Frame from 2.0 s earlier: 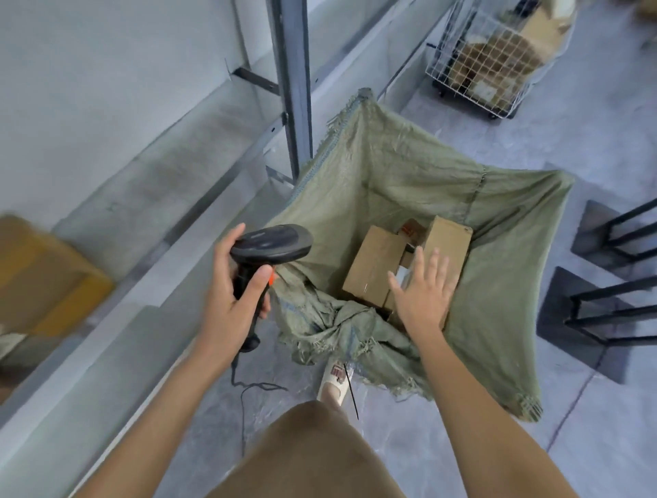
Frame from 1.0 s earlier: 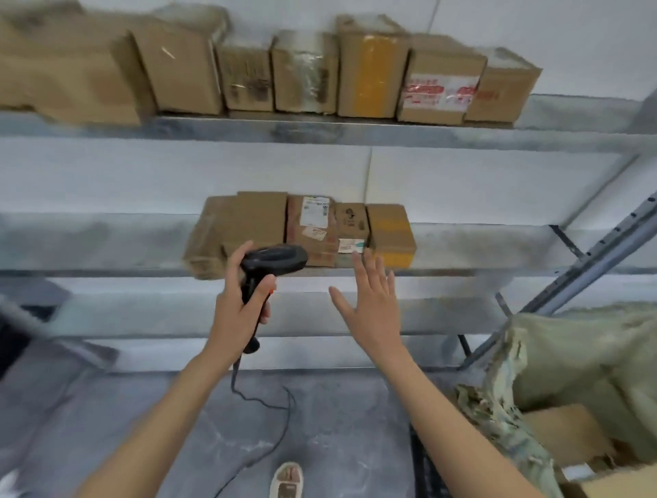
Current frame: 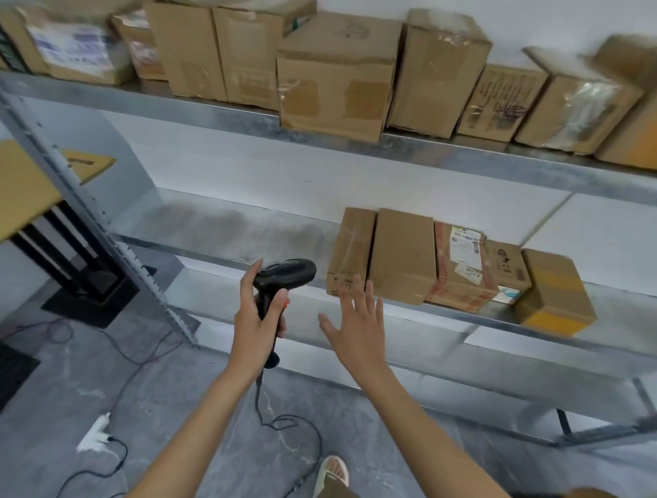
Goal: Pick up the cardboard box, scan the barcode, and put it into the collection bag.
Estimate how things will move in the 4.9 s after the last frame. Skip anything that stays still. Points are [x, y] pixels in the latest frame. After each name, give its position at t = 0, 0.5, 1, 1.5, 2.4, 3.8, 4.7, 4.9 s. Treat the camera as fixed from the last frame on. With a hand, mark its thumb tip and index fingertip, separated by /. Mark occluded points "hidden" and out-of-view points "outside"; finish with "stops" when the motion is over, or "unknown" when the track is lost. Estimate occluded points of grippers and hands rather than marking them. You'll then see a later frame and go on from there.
black handheld barcode scanner: [275, 290] [285, 243] [275, 224] [253, 218] [249, 221] [246, 210] [249, 204] [247, 201]
long narrow cardboard box with handwritten label: [351, 249] [351, 249] [341, 247] [324, 251] [326, 252] [317, 244] [328, 242] [328, 242]
left hand: [283, 286]/[263, 258] [290, 244]/[276, 220] [278, 224]/[270, 204] [255, 217]/[247, 200] [253, 221]/[245, 201] [247, 216]/[245, 188] [253, 211]/[245, 186] [250, 206]/[243, 185]
right hand: [322, 310]/[343, 277] [328, 254]/[349, 230] [315, 257]/[334, 238] [318, 249]/[327, 230] [319, 249]/[327, 231] [301, 246]/[317, 223] [296, 253]/[315, 225] [296, 252]/[316, 225]

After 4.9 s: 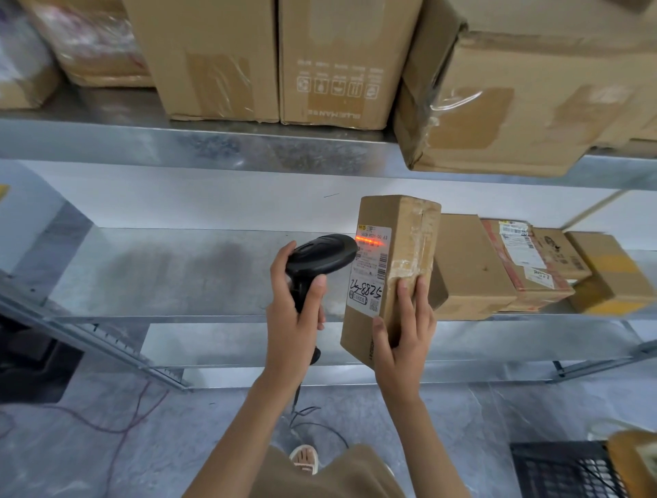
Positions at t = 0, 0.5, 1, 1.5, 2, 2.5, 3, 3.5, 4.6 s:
black handheld barcode scanner: [313, 268] [311, 267] [315, 269] [312, 269] [396, 278] [643, 349] outside outside outside
long narrow cardboard box with handwritten label: [390, 277] [391, 273] [392, 273] [396, 273] [469, 294] outside outside outside outside
left hand: [320, 275]/[302, 244] [319, 270]/[300, 243] [325, 275]/[306, 245] [322, 277]/[302, 246] [400, 295]/[385, 252] [647, 366]/[631, 309] outside outside outside
right hand: [381, 315]/[405, 277] [383, 311]/[405, 272] [384, 310]/[408, 271] [386, 311]/[411, 273] [463, 331]/[497, 299] outside outside outside outside

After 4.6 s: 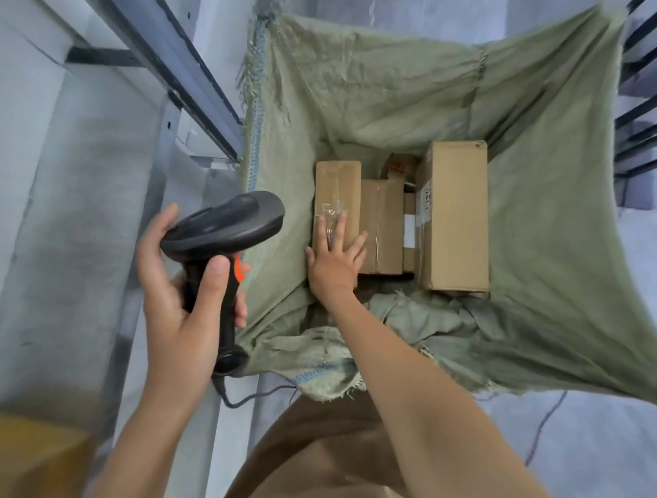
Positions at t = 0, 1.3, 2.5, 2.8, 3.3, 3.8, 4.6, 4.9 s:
black handheld barcode scanner: [216, 252] outside hidden outside outside outside outside outside
right hand: [309, 246]/[325, 216] outside/[151, 485] outside outside outside outside outside outside

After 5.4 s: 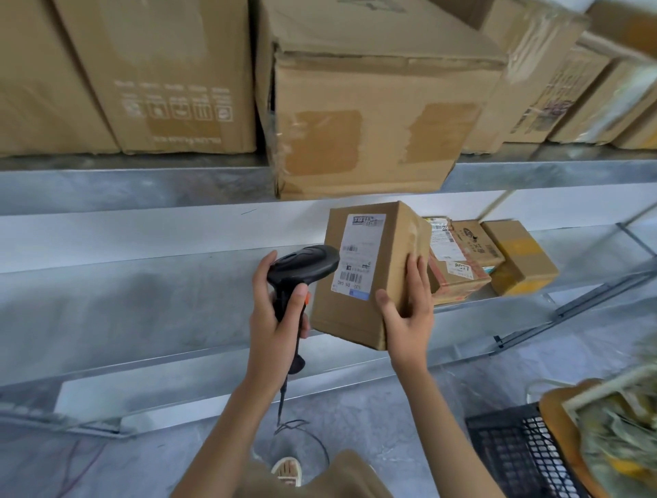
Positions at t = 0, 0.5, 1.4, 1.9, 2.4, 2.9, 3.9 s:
black handheld barcode scanner: [296, 280] [303, 302] [424, 280] outside outside outside outside
wide cardboard box with white and blue label: [372, 273] [377, 274] [493, 292] outside outside outside outside
left hand: [301, 287]/[278, 254] [312, 312]/[292, 273] [423, 291]/[419, 253] outside outside outside outside
right hand: [379, 290]/[411, 253] [385, 291]/[418, 254] [502, 311]/[536, 289] outside outside outside outside

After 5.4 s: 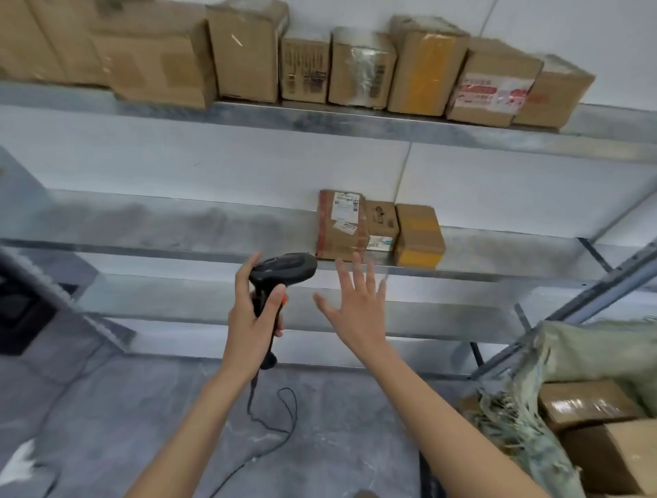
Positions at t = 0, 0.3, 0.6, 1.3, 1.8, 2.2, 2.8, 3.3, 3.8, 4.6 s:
black handheld barcode scanner: [274, 283] [259, 255] [280, 219] [309, 207] [272, 220] [269, 218] [276, 202] [291, 196] [293, 197] [309, 204]
cardboard box with red tape and white labels: [342, 224] [342, 224] [342, 224] [338, 219] [308, 209] [306, 214] [324, 224] [326, 227] [328, 226] [333, 257]
left hand: [282, 281]/[262, 253] [266, 255]/[247, 229] [285, 218]/[271, 197] [312, 204]/[297, 193] [274, 217]/[260, 208] [270, 216]/[258, 206] [281, 204]/[266, 187] [295, 203]/[282, 184] [299, 203]/[285, 185] [311, 212]/[310, 187]
right hand: [315, 292]/[340, 257] [311, 264]/[335, 240] [330, 229]/[347, 215] [335, 235]/[351, 215] [305, 206]/[321, 193] [307, 201]/[320, 185] [327, 226]/[351, 206] [325, 229]/[348, 207] [326, 229]/[348, 206] [336, 257]/[372, 256]

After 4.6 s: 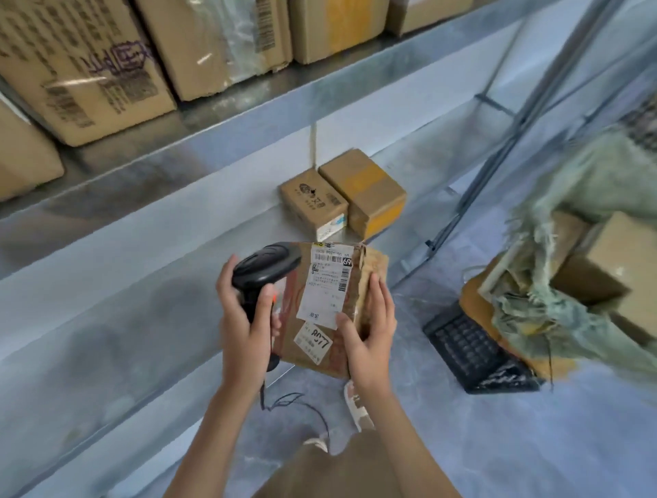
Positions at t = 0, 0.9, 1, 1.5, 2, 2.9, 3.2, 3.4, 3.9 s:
black handheld barcode scanner: [260, 279] [592, 280] [618, 272] [620, 218] [622, 231] [605, 242] [605, 240] [597, 237] [590, 227]
cardboard box with red tape and white labels: [327, 307] outside outside [643, 285] outside [656, 280] outside [654, 272] [628, 278]
left hand: [268, 284]/[244, 255] [595, 286]/[593, 246] [610, 276]/[629, 242] [626, 222]/[619, 195] [630, 229]/[615, 209] [611, 234]/[593, 221] [611, 233]/[593, 221] [599, 232]/[587, 222] [593, 224]/[581, 211]
right hand: [340, 313]/[371, 274] [649, 357]/outside outside outside/[643, 291] outside [649, 276]/[648, 286] [636, 264]/[655, 264] [634, 257]/[653, 257] [603, 268]/[616, 266]

